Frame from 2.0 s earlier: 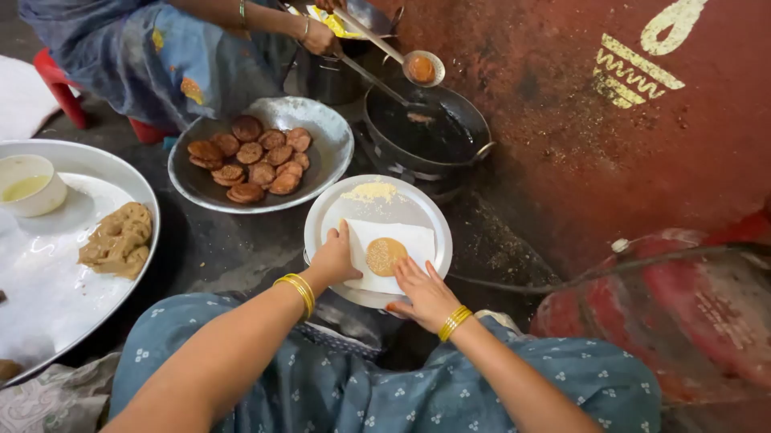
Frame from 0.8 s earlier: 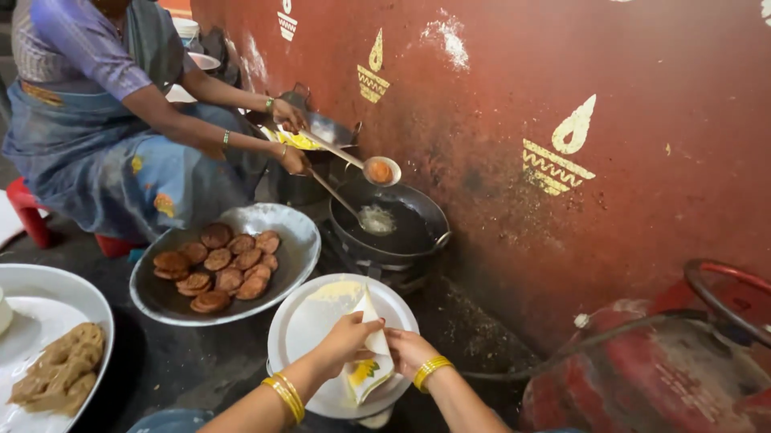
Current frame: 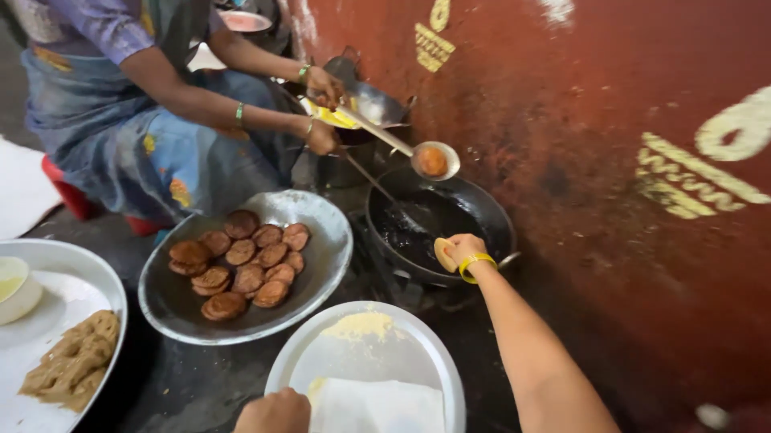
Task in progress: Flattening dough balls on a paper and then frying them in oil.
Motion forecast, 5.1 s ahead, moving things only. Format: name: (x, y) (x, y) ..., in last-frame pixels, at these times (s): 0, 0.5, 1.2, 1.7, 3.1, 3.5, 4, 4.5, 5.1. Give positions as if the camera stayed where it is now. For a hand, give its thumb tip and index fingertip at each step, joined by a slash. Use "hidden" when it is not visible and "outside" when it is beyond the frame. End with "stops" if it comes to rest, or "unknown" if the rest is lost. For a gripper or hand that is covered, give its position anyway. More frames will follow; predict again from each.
white paper sheet with yellow print: (376, 408) (380, 420) outside outside outside outside outside outside outside
round dough disc: (445, 254) (404, 278) stops
tan dough ball: hidden hidden hidden hidden hidden hidden hidden outside (405, 343)
left hand: (310, 428)/(292, 419) outside outside outside (294, 352)/(349, 338) (353, 373)/(400, 368) (402, 415)/(434, 431) (419, 412)/(459, 421) outside
right hand: (445, 248)/(447, 242) (452, 235)/(448, 233) (309, 319)/(300, 304) (382, 347)/(373, 332) outside outside outside/(362, 409) outside (418, 337)/(406, 332)

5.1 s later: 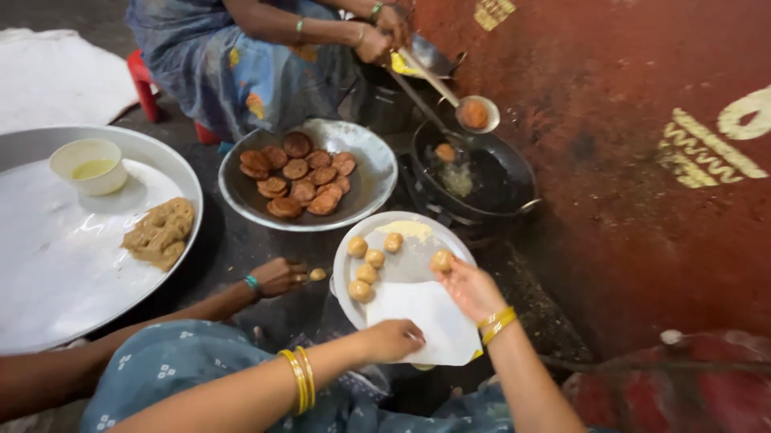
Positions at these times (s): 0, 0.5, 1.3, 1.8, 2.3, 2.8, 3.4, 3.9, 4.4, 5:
white paper sheet with yellow print: (424, 320) (438, 317) (439, 345) (429, 358) (435, 353) (435, 317) (465, 309) stops
tan dough ball: (442, 261) (415, 233) (454, 297) (434, 324) (447, 329) (417, 309) (422, 306) (426, 305) (423, 315) (431, 318)
left hand: (421, 346)/(420, 338) (426, 373)/(417, 363) (382, 330)/(379, 319) (382, 313)/(382, 278) (385, 295)/(386, 255) (373, 304)/(384, 283) (384, 325)/(390, 288) (382, 323)/(389, 287) stops
right hand: (455, 256)/(443, 253) (419, 238)/(414, 223) (467, 302)/(455, 293) (437, 331)/(434, 311) (455, 334)/(449, 316) (421, 326)/(415, 301) (404, 343)/(414, 301) (427, 316)/(423, 301) (403, 355)/(427, 315) (391, 382)/(415, 325)

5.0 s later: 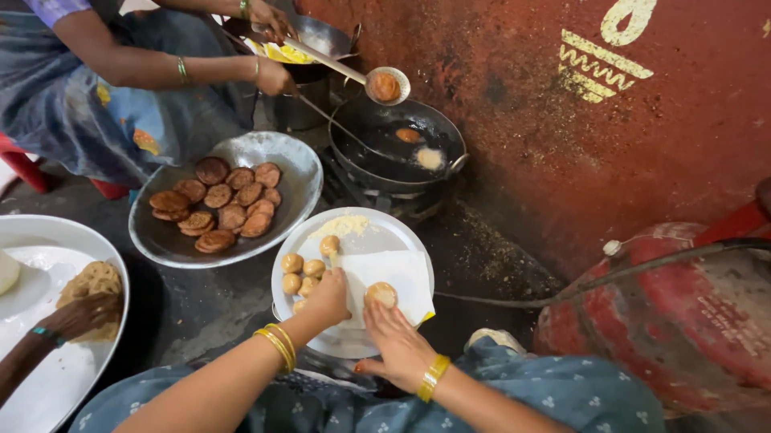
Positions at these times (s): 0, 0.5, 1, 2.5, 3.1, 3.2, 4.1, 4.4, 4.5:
right hand: (357, 369)/(368, 308) (365, 336)/(380, 282) (352, 366)/(360, 304) (371, 343)/(380, 290) (352, 325)/(361, 279) (348, 335)/(356, 281) (369, 335)/(380, 286) (367, 326)/(379, 277) (365, 324)/(376, 275)

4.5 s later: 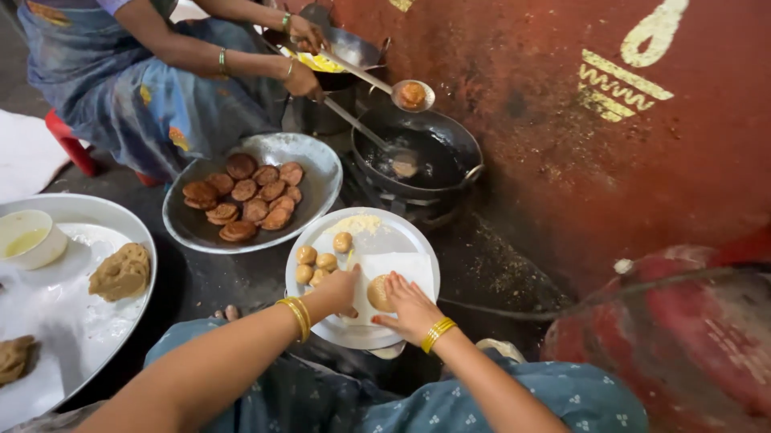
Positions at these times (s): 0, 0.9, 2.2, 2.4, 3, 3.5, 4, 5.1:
left hand: (352, 317)/(353, 264) (350, 318)/(343, 268) (351, 320)/(340, 263) (350, 322)/(338, 263) (354, 326)/(345, 277) (355, 325)/(343, 265) (353, 331)/(341, 267) (344, 304)/(359, 252)
right hand: (372, 319)/(386, 273) (371, 354)/(384, 307) (361, 368)/(371, 313) (374, 347)/(389, 303) (371, 321)/(387, 277) (361, 374)/(371, 316) (368, 358)/(381, 305) (391, 325)/(404, 283)

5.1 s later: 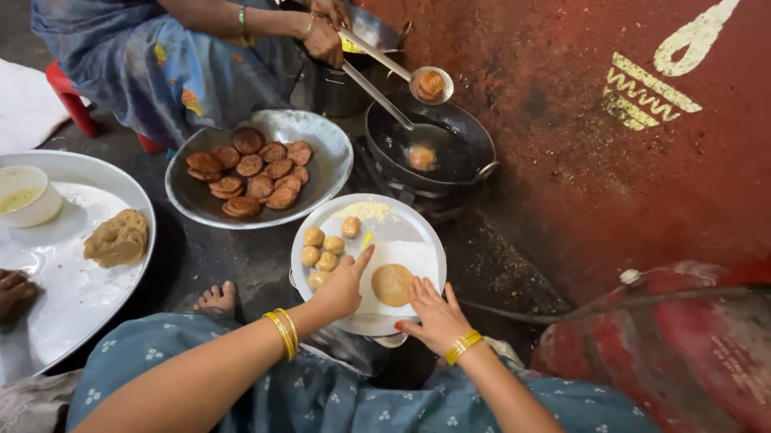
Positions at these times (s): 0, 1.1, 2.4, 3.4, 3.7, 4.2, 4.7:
white paper sheet with yellow print: (401, 267) (390, 270) (398, 269) (410, 302) (414, 308) stops
tan dough ball: (393, 285) (405, 291) (452, 166) (419, 159) stops
tan dough ball: (351, 227) (351, 227) (351, 227) (378, 232) (361, 226) hidden hidden
left hand: (351, 295)/(371, 243) (402, 282)/(399, 278) (372, 304)/(340, 306) (412, 294)/(398, 307) (329, 219)/(355, 226) (371, 241)/(412, 250) (363, 233)/(411, 239)
right hand: (399, 321)/(415, 279) (416, 286)/(414, 271) (455, 163)/(455, 160) (379, 239)/(374, 224) (380, 204)/(370, 202) (354, 254)/(353, 203) (355, 328)/(360, 277)

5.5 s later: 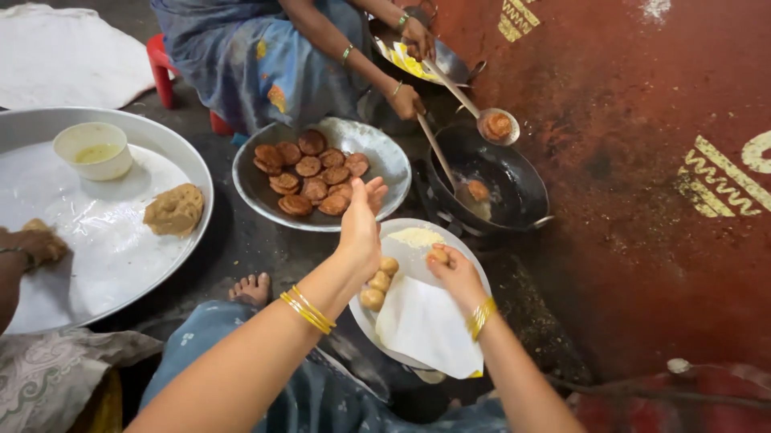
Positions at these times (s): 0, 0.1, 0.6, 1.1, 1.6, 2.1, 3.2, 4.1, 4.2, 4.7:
white paper sheet with yellow print: (428, 325) (428, 325) (428, 325) (443, 334) (453, 338) (461, 341) (454, 304) stops
tan dough ball: (437, 256) (432, 250) (443, 263) (455, 279) (443, 256) (442, 257) hidden (433, 297) (434, 302) (427, 308)
left hand: (354, 181)/(382, 178) (352, 183)/(382, 180) (395, 194)/(407, 201) (407, 325)/(397, 301) (414, 337)/(411, 307) (414, 322)/(419, 309) (393, 321)/(396, 288) (391, 312)/(395, 295) (387, 322)/(391, 297) (390, 323)/(390, 300)
right hand: (432, 261)/(434, 249) (430, 254)/(425, 242) (428, 252)/(417, 232) (474, 284)/(460, 274) (445, 263)/(445, 251) (454, 263)/(446, 252) (412, 336)/(430, 295) (419, 333)/(429, 294) (408, 348)/(428, 301) (413, 338)/(434, 296)

